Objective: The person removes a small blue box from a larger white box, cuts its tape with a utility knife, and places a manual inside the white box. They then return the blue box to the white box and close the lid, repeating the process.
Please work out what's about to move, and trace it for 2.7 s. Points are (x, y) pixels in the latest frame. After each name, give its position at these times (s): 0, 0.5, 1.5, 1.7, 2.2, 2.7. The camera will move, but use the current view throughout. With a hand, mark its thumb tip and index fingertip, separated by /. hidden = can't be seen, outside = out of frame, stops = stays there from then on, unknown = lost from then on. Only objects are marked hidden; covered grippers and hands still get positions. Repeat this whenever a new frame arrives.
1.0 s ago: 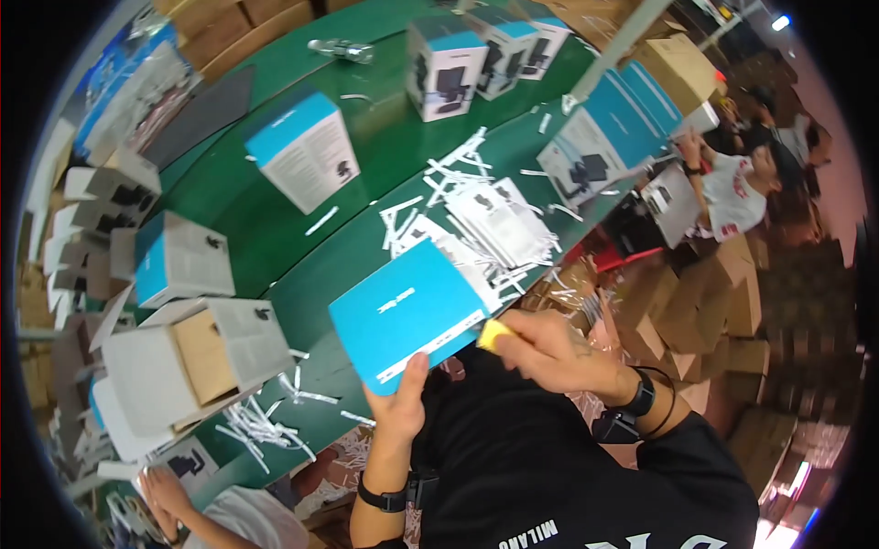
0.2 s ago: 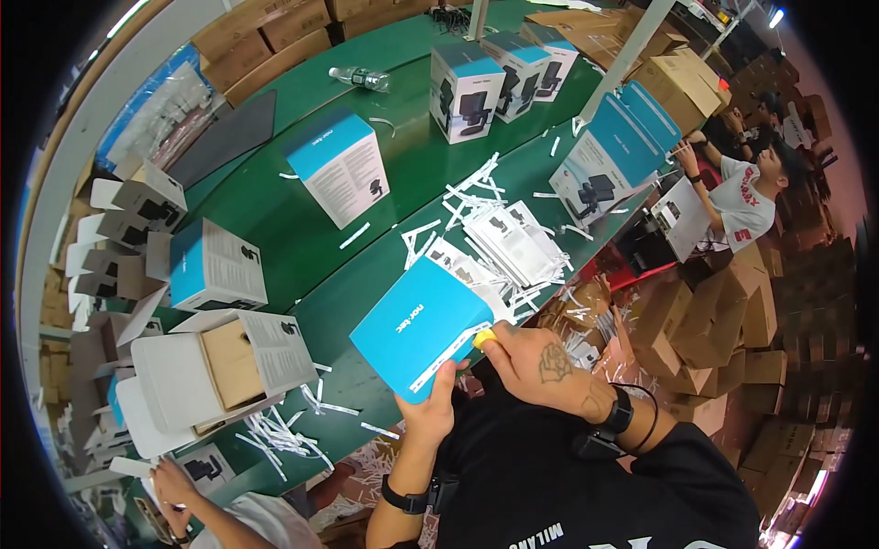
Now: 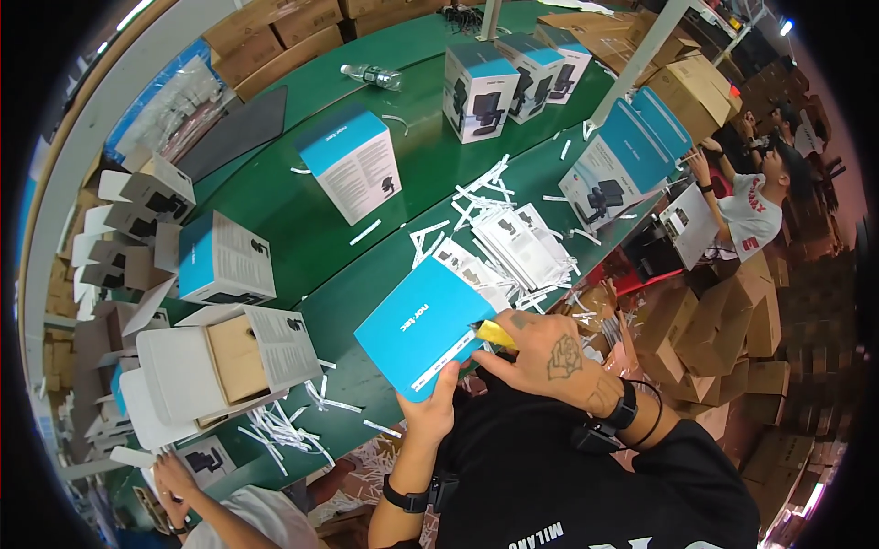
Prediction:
yellow utility knife: (492, 334) (491, 318) (514, 322) (510, 325) (478, 333) (485, 320)
white adhesive backing strip: (444, 360) (448, 359) (454, 351) (452, 352) (441, 363) (474, 363)
right hand: (482, 350)/(498, 331) (474, 336)/(487, 319) (521, 331)/(517, 330) (505, 340)/(510, 319) (475, 349)/(486, 327) (484, 348)/(459, 308)

